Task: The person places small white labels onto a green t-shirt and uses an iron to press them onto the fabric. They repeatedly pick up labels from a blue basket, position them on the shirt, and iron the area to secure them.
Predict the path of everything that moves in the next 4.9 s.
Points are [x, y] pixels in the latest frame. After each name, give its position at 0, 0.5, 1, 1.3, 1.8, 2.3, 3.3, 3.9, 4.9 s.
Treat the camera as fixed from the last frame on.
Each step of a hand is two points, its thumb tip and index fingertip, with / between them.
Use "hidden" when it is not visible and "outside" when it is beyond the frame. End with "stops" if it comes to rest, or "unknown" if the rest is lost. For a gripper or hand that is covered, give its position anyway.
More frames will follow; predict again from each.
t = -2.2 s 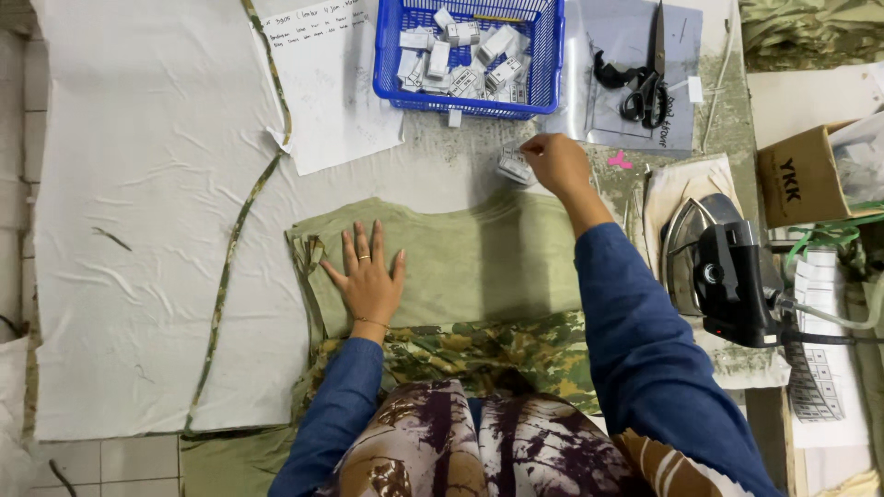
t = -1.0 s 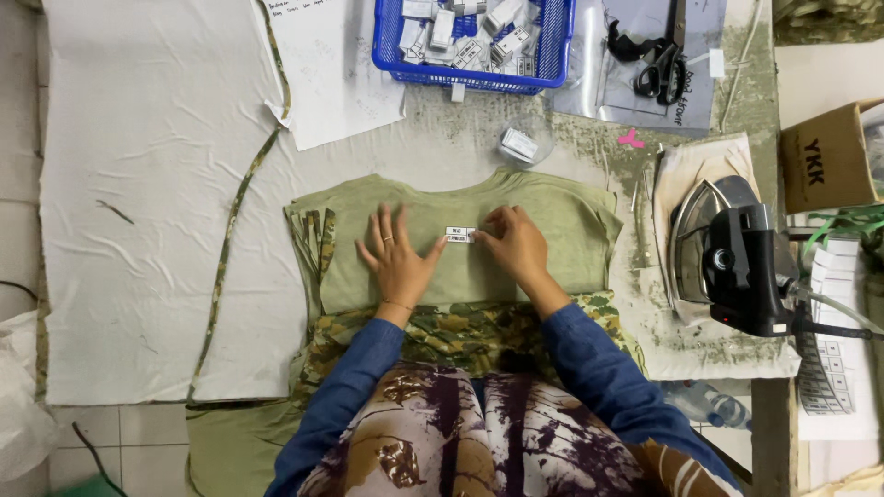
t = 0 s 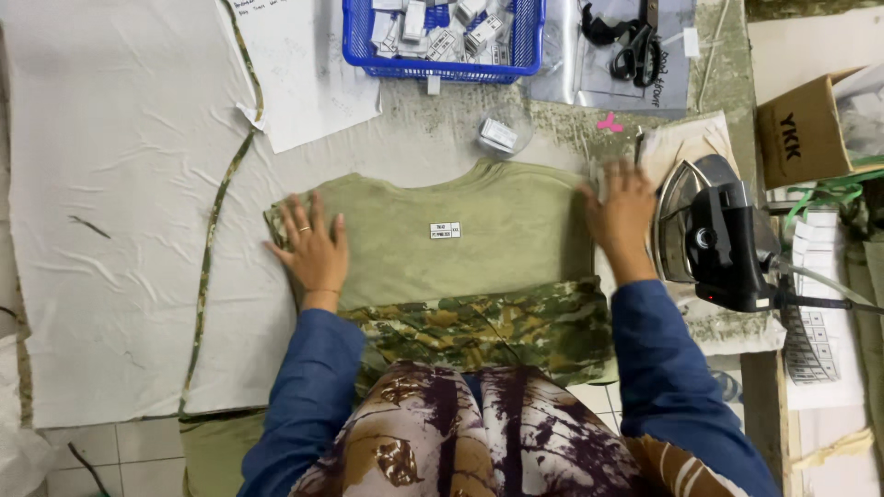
black steam iron: [717, 239] [696, 225] [467, 230] [680, 219] [719, 241] stops
green camouflage shirt panel: [463, 329] [463, 329] [463, 329] [463, 329] [461, 334] [457, 335] [442, 240] stops
left hand: [340, 219]/[316, 195] [278, 249]/[257, 231] [325, 240]/[313, 219] [419, 333]/[407, 319] [449, 340]/[441, 329] [454, 347]/[441, 333] [361, 208]/[348, 208] [365, 194]/[359, 164] [391, 229]/[374, 196]
right hand: [580, 188]/[609, 163] [690, 178]/[720, 183] [419, 249]/[436, 214] [658, 171]/[687, 167] [499, 312]/[501, 293] [483, 326]/[472, 316] [532, 189]/[543, 185] [526, 191]/[541, 162] [505, 138]/[509, 126]

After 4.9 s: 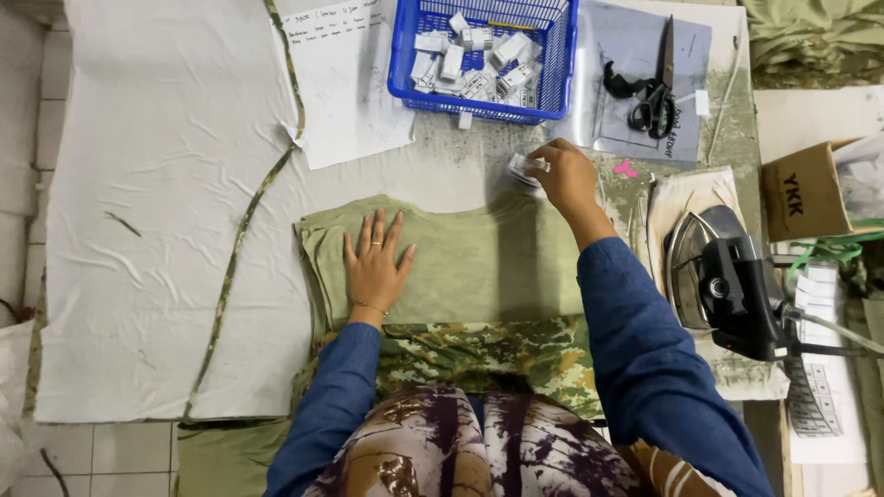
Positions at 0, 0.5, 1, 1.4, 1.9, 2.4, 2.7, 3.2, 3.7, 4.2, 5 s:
black steam iron: [727, 284] [727, 284] [727, 284] [727, 284] [727, 284] [727, 284] [727, 284] [727, 284] [652, 265] [542, 260] [738, 283]
small white label: [530, 163] [527, 167] [527, 162] [525, 165] [511, 200] [470, 257] stops
left hand: [414, 249]/[401, 216] [414, 248]/[400, 215] [412, 248]/[399, 217] [413, 248]/[399, 217] [414, 248]/[400, 217] [437, 258]/[401, 221] [456, 263]/[408, 215] [430, 251]/[404, 218] [376, 241]/[356, 217] [357, 241]/[341, 218] [465, 344]/[463, 330]
right hand: [528, 173]/[532, 162] [537, 174]/[538, 167] [537, 164]/[539, 165] [543, 164]/[543, 158] [518, 196]/[516, 189] [481, 259]/[503, 252] [478, 260]/[500, 251] [548, 240]/[566, 227] [602, 239]/[626, 225] [494, 257]/[507, 226] [487, 367]/[488, 354]

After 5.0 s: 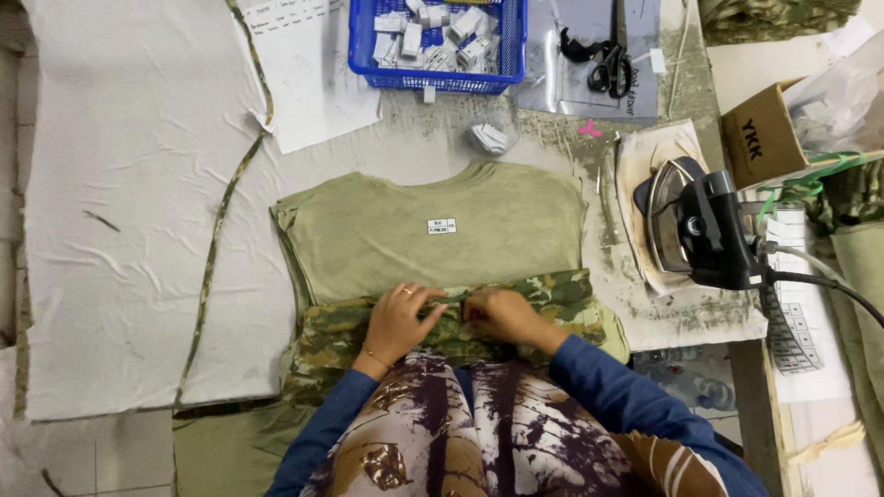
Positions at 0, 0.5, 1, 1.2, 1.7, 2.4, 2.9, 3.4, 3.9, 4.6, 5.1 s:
green camouflage shirt panel: [453, 324] [451, 322] [452, 323] [452, 324] [451, 324] [444, 299] [441, 244] [442, 241] stops
left hand: [445, 308]/[443, 295] [434, 311]/[435, 298] [445, 324]/[431, 324] [454, 321]/[445, 312] [454, 308]/[439, 301] [348, 282]/[349, 285] [320, 213]/[329, 215] [351, 189]/[339, 192] [410, 227]/[406, 191] [394, 226]/[382, 192] [392, 226]/[381, 191]
right hand: [470, 329]/[470, 317] [480, 302]/[480, 298] [482, 313]/[480, 312] [469, 304]/[476, 302] [458, 319]/[465, 299] [538, 260]/[532, 263] [558, 197]/[550, 189] [527, 177]/[539, 159] [533, 310]/[539, 309] [509, 133]/[509, 135] [499, 143]/[504, 133]

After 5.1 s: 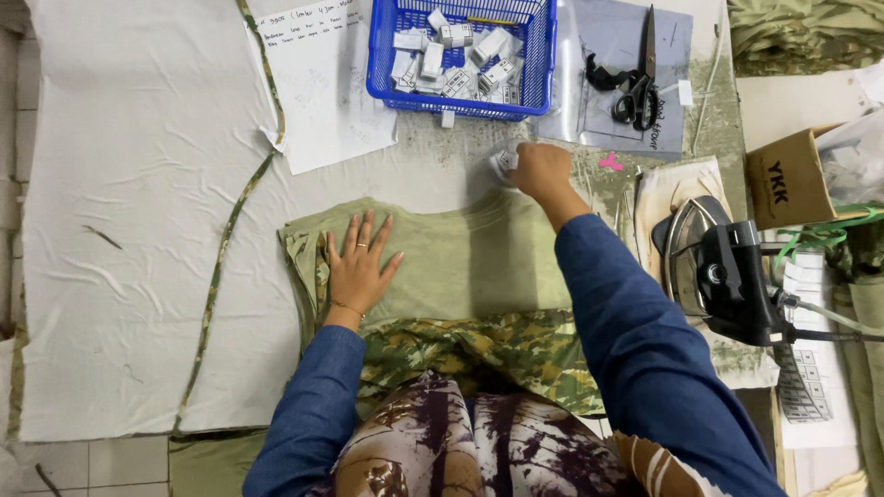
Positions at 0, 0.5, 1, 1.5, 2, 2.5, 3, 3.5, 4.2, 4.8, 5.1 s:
black steam iron: [724, 273] [724, 273] [724, 273] [724, 273] [724, 273] [724, 273] [647, 259] [556, 261] [725, 274] stops
small white label: [508, 162] [519, 152] [525, 161] [464, 256] [458, 262] [457, 260] [457, 260] [457, 260] [457, 260] hidden hidden
green camouflage shirt panel: [463, 352] [463, 352] [463, 352] [463, 352] [463, 352] [463, 352] [463, 352] [463, 352] [452, 343] [451, 266] [448, 269]
left hand: [401, 256]/[391, 219] [402, 256]/[391, 219] [401, 250]/[387, 219] [417, 256]/[379, 224] [444, 268]/[394, 223] [411, 258]/[378, 227] [367, 254]/[345, 230] [450, 347]/[434, 330] [429, 326]/[418, 305] [358, 228]/[350, 227] [360, 219]/[342, 219]
right hand: [516, 172]/[521, 160] [528, 159]/[528, 146] [532, 161]/[535, 153] [478, 262]/[502, 248] [470, 270]/[495, 252] [574, 235]/[612, 215] [607, 234]/[635, 218] [513, 246]/[542, 227] [468, 342]/[463, 310] [550, 224]/[559, 218] [549, 215]/[559, 212]

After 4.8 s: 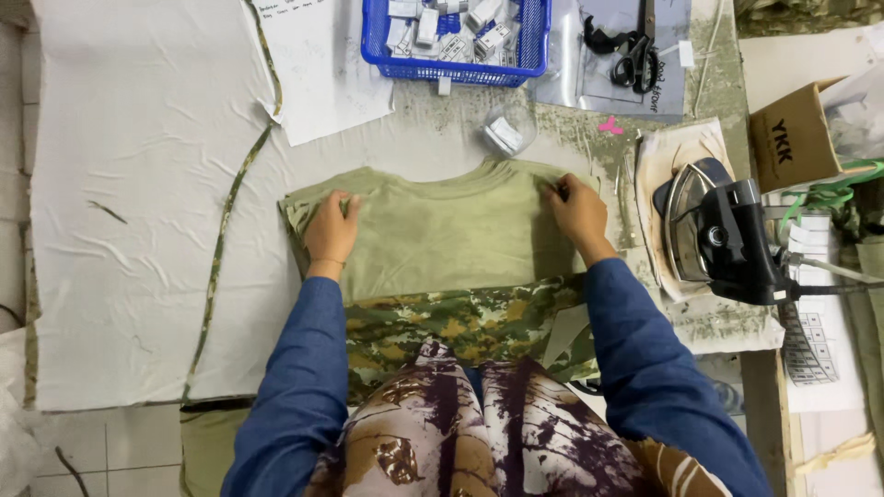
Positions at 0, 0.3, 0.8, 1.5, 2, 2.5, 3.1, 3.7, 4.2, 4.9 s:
black steam iron: [727, 235] [727, 235] [727, 235] [727, 235] [727, 235] [727, 235] [727, 235] [549, 218] [641, 216] [719, 243]
small white label: hidden hidden hidden [503, 151] [453, 231] stops
left hand: [357, 198]/[349, 198] [358, 191]/[341, 192] [411, 223]/[397, 191] [426, 217]/[416, 200] [443, 234]/[442, 226] [440, 237]/[397, 192] [419, 224]/[391, 192] [347, 219]/[334, 195] [362, 234]/[344, 220] [447, 324]/[443, 320]
right hand: [549, 194]/[558, 188] [547, 184]/[557, 181] [529, 135]/[526, 128] [512, 149]/[514, 148] [464, 233]/[466, 219] [471, 224]/[488, 214] [531, 202]/[549, 183] [503, 234]/[517, 200] [604, 177]/[633, 165] [572, 300]/[575, 291]

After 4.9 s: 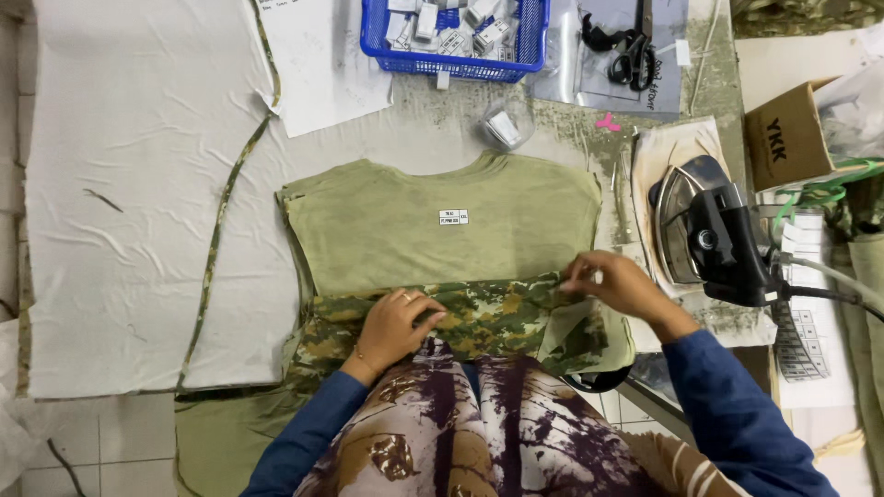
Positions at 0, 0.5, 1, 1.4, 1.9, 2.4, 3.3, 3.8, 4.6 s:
small white label: hidden hidden hidden hidden hidden [506, 114] [446, 197] [437, 208] [452, 216]
green camouflage shirt panel: [467, 318] [474, 308] [447, 234] [447, 232] [440, 230] stops
left hand: [444, 316]/[439, 313] [486, 338]/[467, 302] [361, 216]/[353, 221] [381, 176]/[364, 177] [392, 201]/[371, 170] [382, 201]/[357, 169] [450, 196]/[443, 198] [436, 207]/[429, 203] [434, 224]/[389, 179]
right hand: [567, 293]/[571, 284] [577, 243]/[575, 231] [535, 191]/[550, 185] [555, 175]/[564, 172] [499, 128]/[510, 119] [515, 119]/[523, 114] [456, 198]/[459, 190] [474, 176]/[475, 159] [466, 216]/[484, 210]

